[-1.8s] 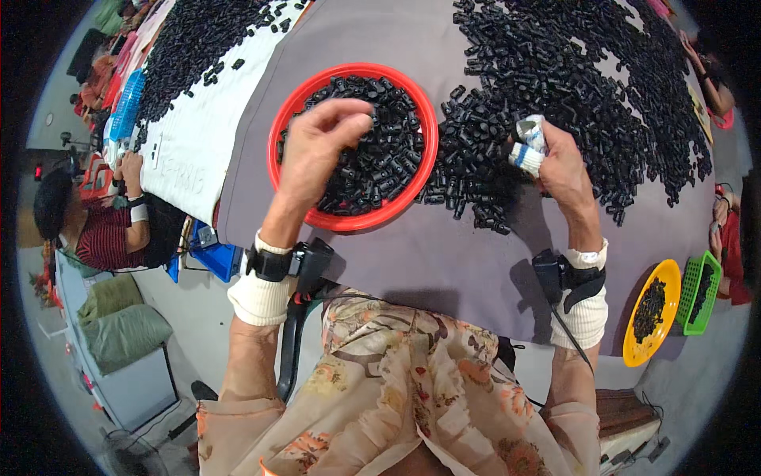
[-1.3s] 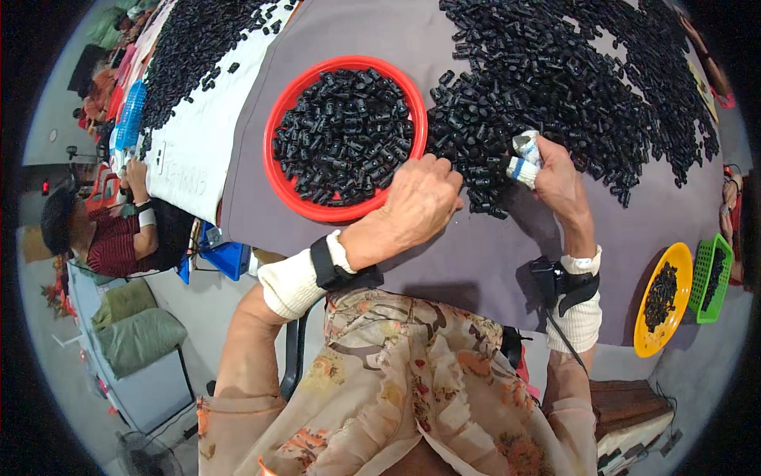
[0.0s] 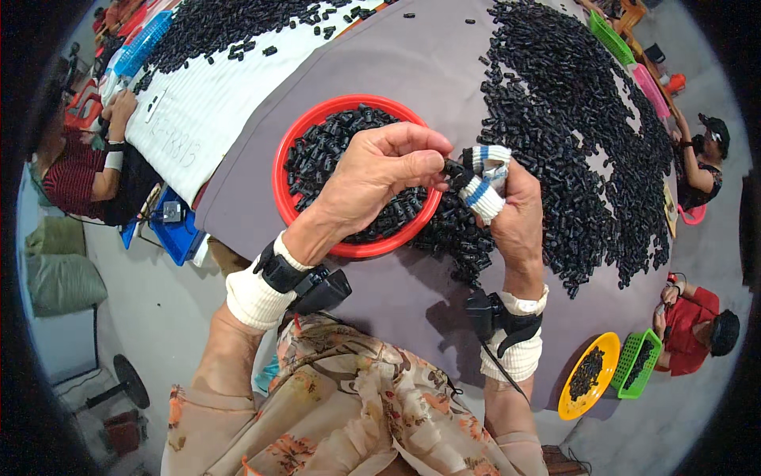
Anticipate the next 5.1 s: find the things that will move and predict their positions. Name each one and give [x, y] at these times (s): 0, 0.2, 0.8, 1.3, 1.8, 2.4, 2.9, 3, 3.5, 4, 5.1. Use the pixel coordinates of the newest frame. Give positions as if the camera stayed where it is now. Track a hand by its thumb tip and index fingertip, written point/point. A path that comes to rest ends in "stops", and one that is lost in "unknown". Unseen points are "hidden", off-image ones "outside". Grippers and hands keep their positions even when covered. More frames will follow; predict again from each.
small trimming knife with cloth-wrapped handle: [495, 174] [494, 173] [474, 173] [469, 165] [463, 165] [461, 167] [463, 170] [462, 170] [460, 172] [460, 172] [449, 174]
small black plastic part: [452, 169] [448, 161] [440, 158] [445, 167] [441, 171] [440, 170] [441, 176] [440, 176] [437, 179] [437, 178] [430, 182]
left hand: [434, 158]/[445, 145] [428, 156]/[441, 138] [421, 146]/[444, 137] [432, 150]/[454, 141] [434, 152]/[455, 143] [431, 153]/[454, 146] [432, 157]/[452, 148] [430, 157]/[450, 149] [431, 163]/[450, 156] [429, 166]/[449, 153] [425, 165]/[442, 157]
right hand: [459, 185]/[465, 163] [454, 184]/[462, 162] [434, 196]/[455, 176] [434, 194]/[457, 178] [428, 188]/[453, 175] [430, 186]/[445, 177] [430, 198]/[451, 184] [431, 198]/[452, 184] [427, 199]/[451, 183] [427, 200]/[448, 183] [423, 200]/[437, 184]

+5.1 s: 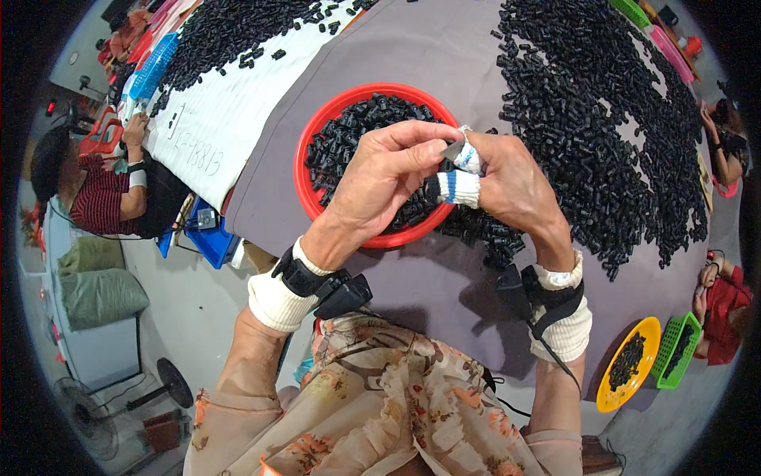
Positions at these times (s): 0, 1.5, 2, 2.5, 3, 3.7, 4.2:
small trimming knife with cloth-wrapped handle: [464, 155] [470, 146] [462, 147] [460, 145] [532, 180] [518, 258] [514, 219]
small black plastic part: [444, 164] [435, 150] [435, 147] [434, 145] hidden hidden hidden
small black plastic part: hidden hidden hidden hidden hidden [501, 260] [491, 226]
left hand: [436, 148]/[453, 137] [423, 142]/[438, 125] [423, 144]/[434, 127] [418, 144]/[429, 128] [372, 135]/[376, 123] [465, 217]/[465, 210] [463, 214]/[464, 206]
right hand: [438, 184]/[454, 167] [430, 169]/[443, 130] [427, 172]/[437, 133] [428, 168]/[439, 134] [512, 194]/[517, 189] [511, 266]/[519, 258] [490, 231]/[497, 225]

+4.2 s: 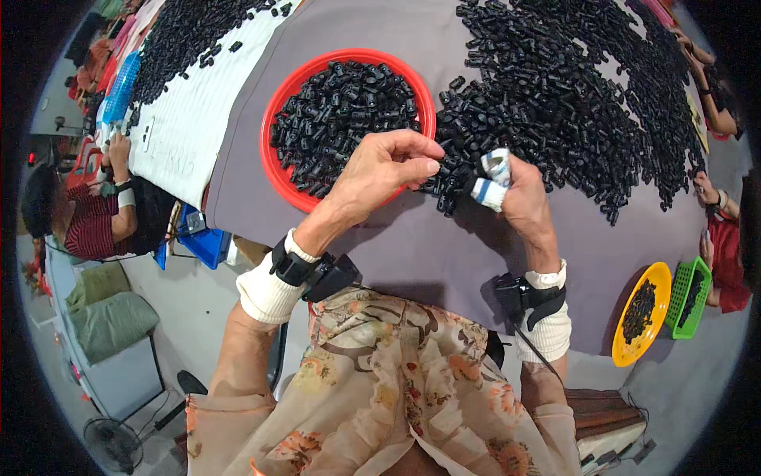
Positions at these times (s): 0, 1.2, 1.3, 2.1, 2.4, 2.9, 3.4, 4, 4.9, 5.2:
small trimming knife with cloth-wrapped handle: [496, 167] [423, 37] [420, 38] [400, 63] [408, 69] [416, 77] [431, 71] [414, 85] [424, 77] [420, 81]
small black plastic part: [472, 177] [352, 53] [352, 53] [373, 77] [380, 81] [392, 87] [391, 84] [394, 99] [380, 92] [378, 96]
left hand: [437, 167]/[439, 159] [326, 59]/[354, 30] [326, 59]/[355, 32] [348, 73]/[376, 49] [357, 74]/[384, 53] [373, 78]/[398, 63] [373, 80]/[393, 62] [376, 84]/[394, 66] [360, 81]/[380, 69] [357, 81]/[382, 73]
right hand: [471, 183]/[478, 176] [372, 73]/[390, 43] [370, 75]/[390, 47] [376, 105]/[400, 82] [381, 109]/[405, 87] [387, 113]/[410, 92] [394, 113]/[420, 82] [392, 121]/[418, 90] [385, 112]/[386, 64] [385, 112]/[385, 66]

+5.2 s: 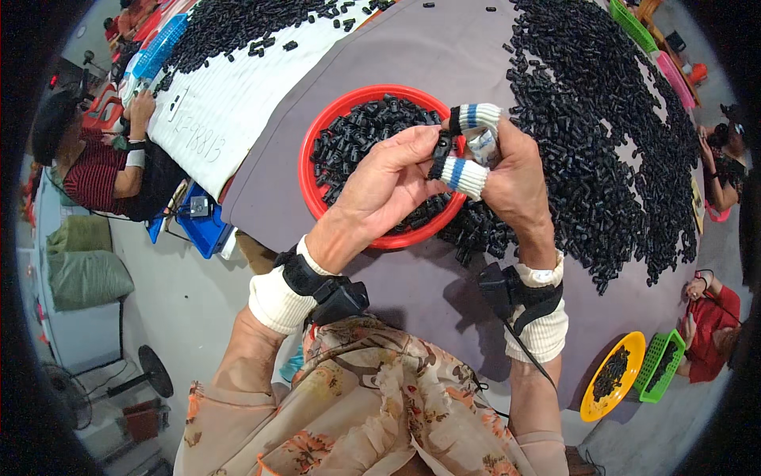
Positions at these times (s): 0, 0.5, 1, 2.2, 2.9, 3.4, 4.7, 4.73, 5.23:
small trimming knife with cloth-wrapped handle: [482, 146] [475, 146] [467, 140] [462, 148] [484, 148] [466, 152] [538, 214] [537, 215] [550, 201]
left hand: [427, 130]/[449, 127] [414, 131]/[442, 120] [420, 135]/[441, 125] [426, 140]/[445, 131] [424, 139]/[442, 126] [432, 147]/[438, 127] [479, 234]/[488, 218] [478, 234]/[487, 221] [495, 208]/[492, 204]
right hand: [445, 166]/[453, 123] [436, 170]/[457, 137] [435, 171]/[463, 150] [436, 179]/[458, 162] [442, 173]/[457, 140] [433, 169]/[444, 132] [521, 226]/[524, 221] [521, 227]/[524, 223] [529, 214]/[529, 204]

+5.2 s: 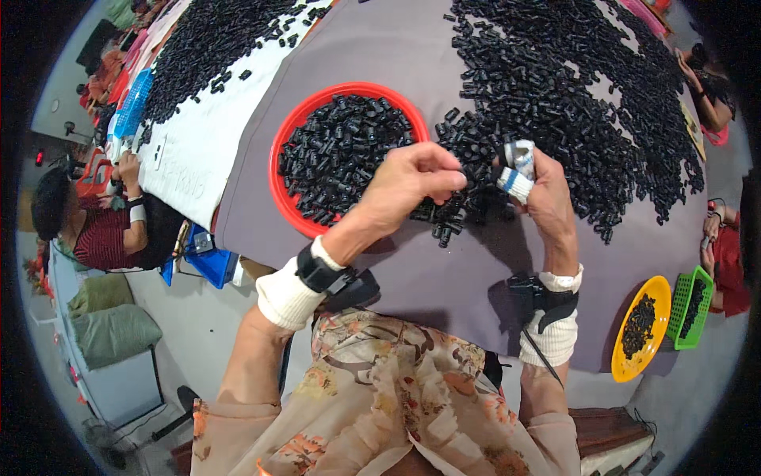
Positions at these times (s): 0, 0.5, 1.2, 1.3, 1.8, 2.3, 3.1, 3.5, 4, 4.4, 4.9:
small trimming knife with cloth-wrapped handle: [518, 156] [482, 116] [414, 121] [412, 122] [401, 123] [404, 126] [404, 128] [402, 136] [406, 127] [405, 130] [412, 122]
small black plastic part: hidden [432, 144] [387, 132] [384, 134] [380, 137] [383, 139] [384, 140] [385, 145] [384, 139] [388, 141] [382, 131]
left hand: [459, 178]/[456, 174] [421, 143]/[437, 132] [367, 124]/[393, 111] [364, 124]/[390, 114] [362, 122]/[385, 111] [361, 125]/[385, 111] [370, 122]/[391, 114] [374, 125]/[392, 119] [368, 124]/[388, 114] [370, 124]/[390, 113] [366, 119]/[385, 106]
right hand: [499, 175]/[497, 166] [448, 129]/[455, 123] [386, 163]/[407, 142] [385, 161]/[409, 141] [380, 161]/[406, 139] [378, 163]/[406, 143] [382, 157]/[405, 141] [384, 161]/[402, 150] [383, 163]/[404, 145] [379, 162]/[404, 143] [379, 153]/[383, 111]

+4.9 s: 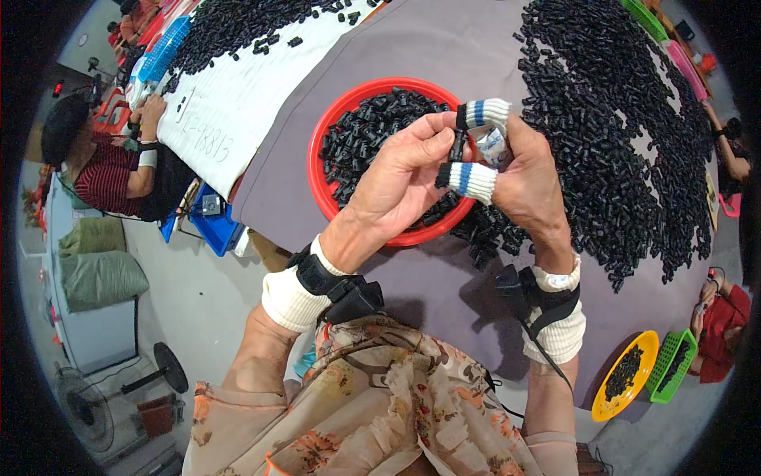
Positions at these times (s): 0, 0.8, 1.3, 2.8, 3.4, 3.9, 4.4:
right hand: [451, 168]/[463, 125] [452, 163]/[475, 124] [449, 176]/[476, 153] [456, 169]/[480, 140] [462, 163]/[472, 122] [457, 166]/[468, 123] [458, 172]/[478, 127]

